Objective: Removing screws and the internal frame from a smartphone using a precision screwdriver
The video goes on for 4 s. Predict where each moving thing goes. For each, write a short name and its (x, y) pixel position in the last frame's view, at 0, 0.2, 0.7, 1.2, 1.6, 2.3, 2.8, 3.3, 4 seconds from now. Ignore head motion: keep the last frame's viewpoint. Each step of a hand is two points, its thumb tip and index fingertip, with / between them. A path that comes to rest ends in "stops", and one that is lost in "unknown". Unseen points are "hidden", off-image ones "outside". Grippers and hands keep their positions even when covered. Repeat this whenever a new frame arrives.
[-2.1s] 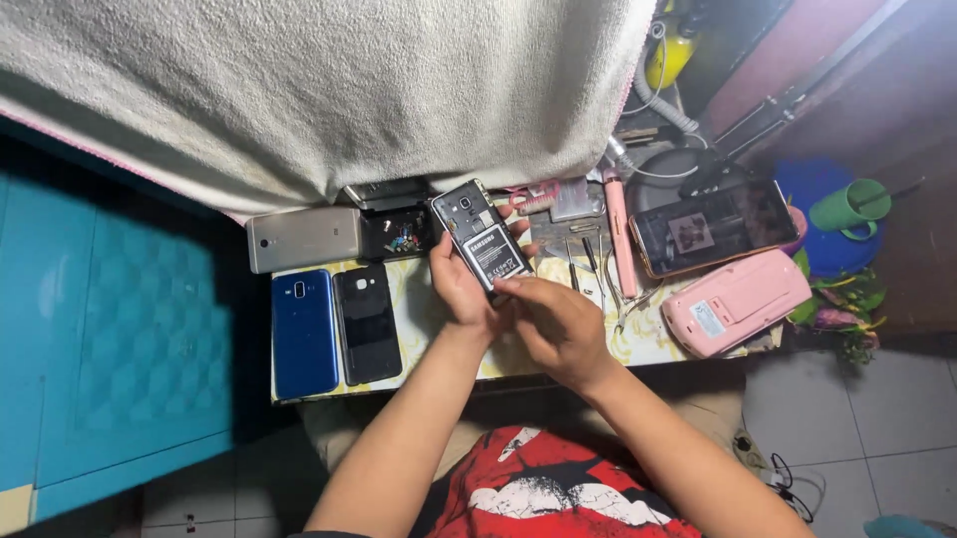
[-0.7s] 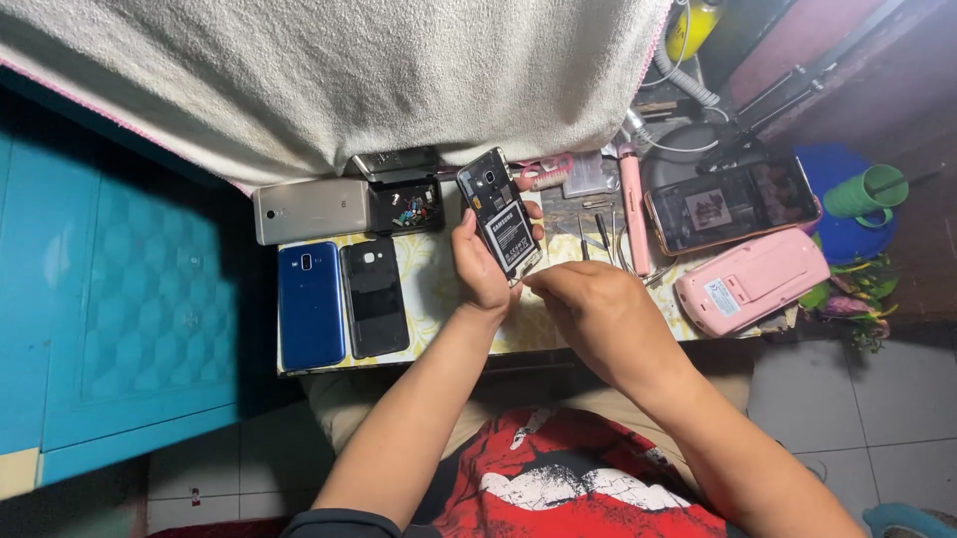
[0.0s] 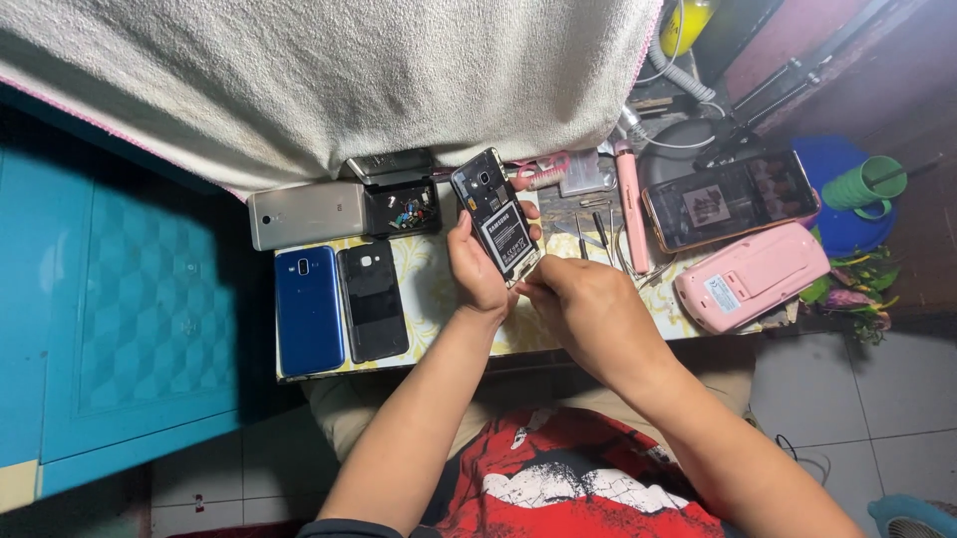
left hand: (469, 212)/(492, 178) (465, 207)/(499, 178) (469, 211)/(485, 172) (468, 212)/(485, 172) (466, 211)/(487, 173) (476, 208)/(499, 174) (468, 207)/(493, 170) (455, 207)/(485, 173) (455, 198)/(488, 164)
right hand: (534, 290)/(538, 292) (533, 273)/(538, 279) (527, 289)/(526, 293) (526, 273)/(537, 291) (519, 286)/(525, 285) (516, 288)/(527, 293) (525, 299)/(535, 290) (511, 268)/(525, 271) (382, 309)/(388, 307)

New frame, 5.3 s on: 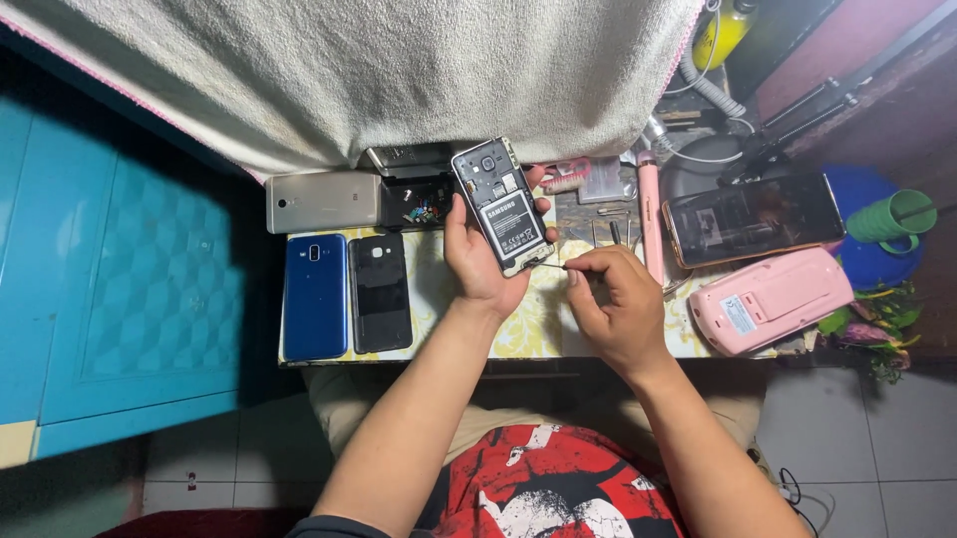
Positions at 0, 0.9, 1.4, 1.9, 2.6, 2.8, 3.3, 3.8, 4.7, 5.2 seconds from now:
thin black precision screwdriver: (574, 269) (570, 276) (557, 280) (551, 283) (549, 280) (550, 277) (546, 269) hidden hidden hidden
left hand: (459, 195)/(502, 161) (464, 197)/(513, 166) (477, 198)/(531, 178) (479, 198)/(525, 173) (477, 200)/(523, 173) (478, 201)/(526, 175) stops
right hand: (575, 267)/(572, 264) (563, 275)/(556, 272) (561, 267)/(572, 313) (558, 284)/(567, 304) (547, 282)/(562, 298) (544, 253)/(539, 302) (545, 282)/(554, 286) (532, 266)/(529, 293) (553, 284)/(549, 257) (536, 276)/(539, 285)

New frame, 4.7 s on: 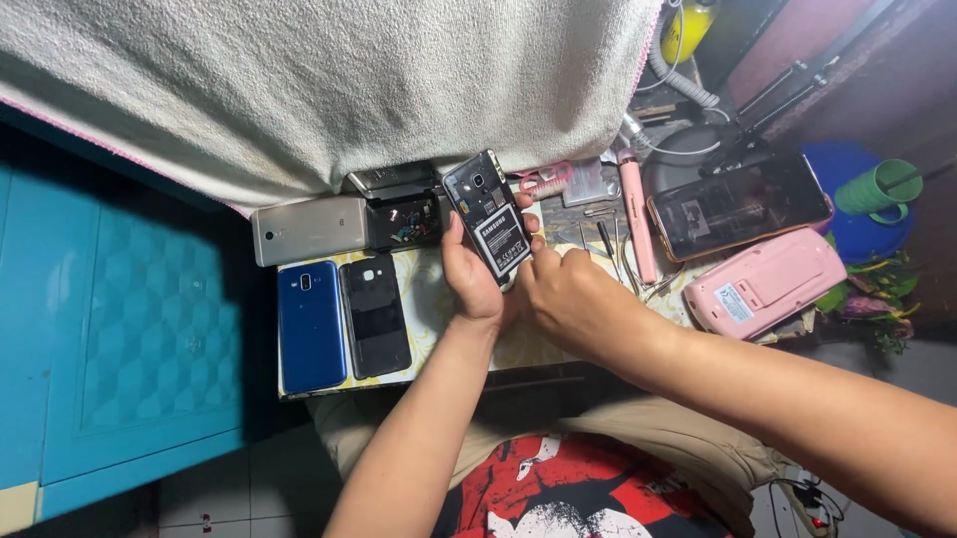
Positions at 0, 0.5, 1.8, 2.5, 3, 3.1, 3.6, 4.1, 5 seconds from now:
thin black precision screwdriver: hidden hidden (540, 276) (562, 262) (562, 262) (562, 263) (563, 265) (558, 265) (553, 266)
left hand: (458, 214)/(504, 188) (460, 213)/(505, 190) (449, 224)/(484, 187) (442, 215)/(483, 184) stops
right hand: (547, 289)/(540, 263) (529, 283)/(534, 291) (525, 277)/(521, 277) (545, 256)/(548, 237) (548, 259)/(545, 235) (547, 261)/(546, 235) (548, 260)/(548, 243) (544, 264)/(538, 242) (546, 264)/(537, 246)

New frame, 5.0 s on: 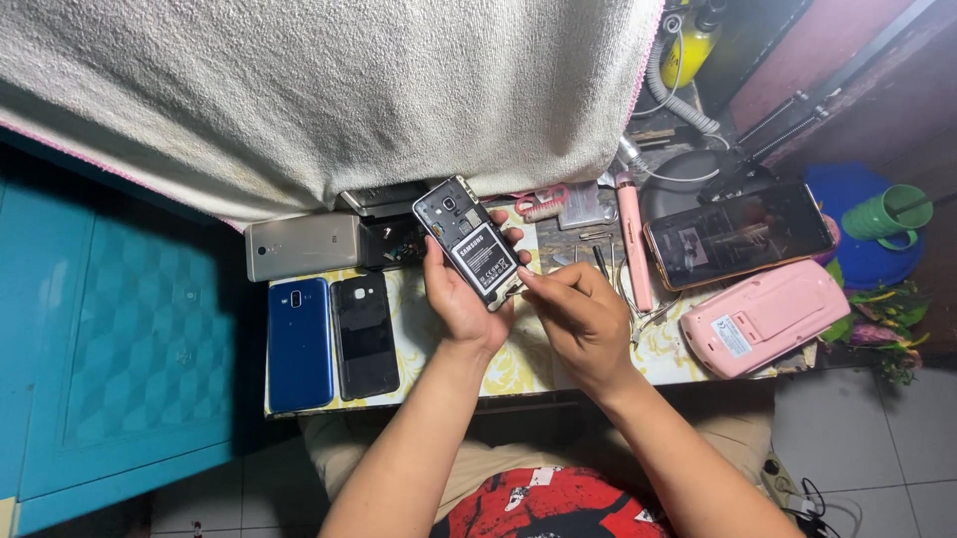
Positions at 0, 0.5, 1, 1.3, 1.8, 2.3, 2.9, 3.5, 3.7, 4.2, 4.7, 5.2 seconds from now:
thin black precision screwdriver: (541, 297) (540, 301) (542, 305) (549, 298) (548, 302) (549, 301) (534, 302) (543, 290) (546, 286) (553, 276) (547, 279) (541, 293)
left hand: (430, 238)/(480, 212) (432, 240)/(480, 213) (428, 244)/(480, 220) (425, 245)/(477, 223) (427, 246)/(475, 222) (428, 247)/(479, 224) (432, 249)/(487, 230) (436, 229)/(482, 206) (434, 231)/(481, 205) (433, 234)/(485, 212) stops
right hand: (535, 294)/(525, 276) (523, 299)/(520, 276) (531, 302)/(526, 285) (537, 297)/(533, 271) (531, 302)/(526, 278) (530, 302)/(531, 272) (539, 300)/(515, 300) (297, 364)/(276, 341) (316, 357)/(285, 323) (560, 277)/(591, 243) (545, 279)/(568, 266) (538, 285)/(547, 280)

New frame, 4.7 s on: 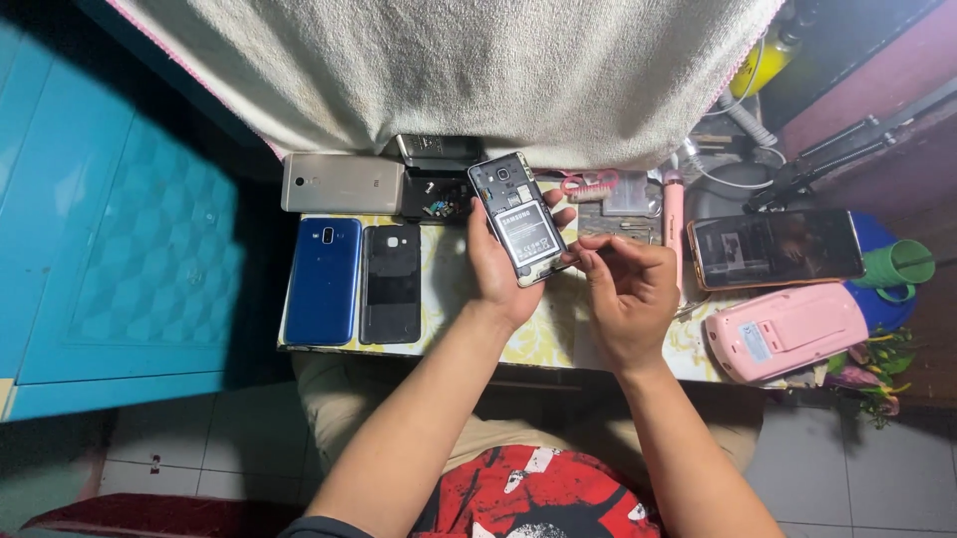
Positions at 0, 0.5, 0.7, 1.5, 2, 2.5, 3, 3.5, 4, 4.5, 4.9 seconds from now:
thin black precision screwdriver: (592, 256) (586, 266) (593, 274) (582, 280) (571, 283) (574, 269) (570, 263) (572, 265) (574, 268) (577, 265) (581, 272)
left hand: (477, 196)/(532, 185) (475, 201)/(526, 185) (482, 203)/(532, 187) (489, 201)/(545, 192) (488, 196)/(546, 190) (493, 194)/(555, 186) (490, 194)/(545, 186) (488, 196)/(540, 184) (485, 203)/(535, 192) (481, 205)/(549, 199) (474, 203)/(539, 196)
right hand: (589, 255)/(616, 245) (585, 258)/(595, 254) (593, 266)/(606, 279) (578, 266)/(591, 308) (587, 295)/(592, 294) (569, 268)/(577, 298) (574, 249)/(576, 298) (577, 273)/(576, 271) (558, 259)/(560, 247) (572, 259)/(573, 238) (574, 264)/(573, 247)

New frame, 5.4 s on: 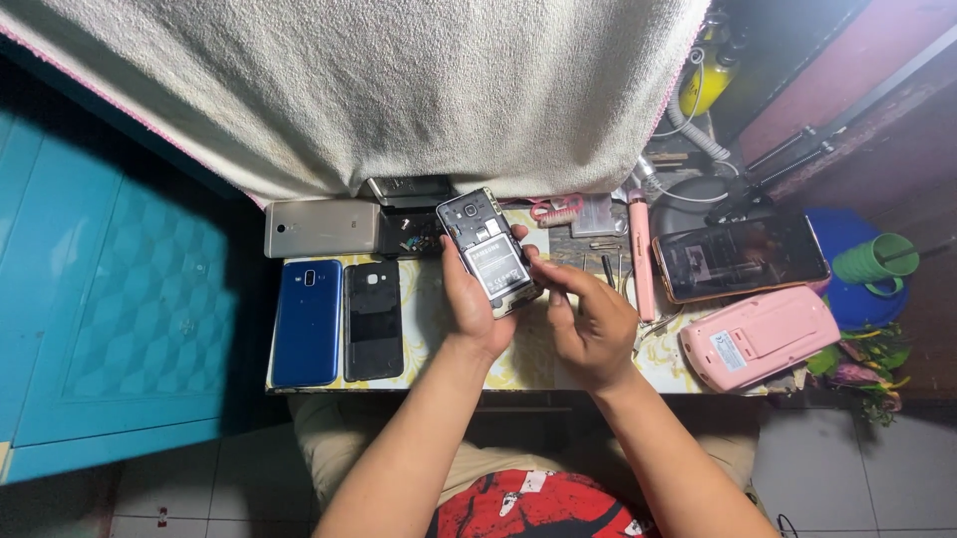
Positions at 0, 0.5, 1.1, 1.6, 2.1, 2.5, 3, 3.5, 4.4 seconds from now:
thin black precision screwdriver: (564, 293) (562, 290) (558, 290) (555, 296) (552, 296) (555, 297) (545, 274) (557, 269) (579, 259)
left hand: (447, 239)/(510, 228) (444, 233)/(508, 221) (443, 233)/(506, 221) (445, 233)/(508, 221) (450, 239)/(511, 227) (445, 235)/(515, 224) (441, 233)/(519, 226) (464, 225)/(507, 202) (446, 231)/(501, 205)
right hand: (551, 284)/(540, 269) (551, 282)/(550, 268) (546, 285)/(546, 265) (535, 289)/(535, 269) (532, 287)/(532, 264) (545, 287)/(550, 249) (544, 280)/(559, 247) (350, 317)/(321, 300) (596, 256)/(622, 215)

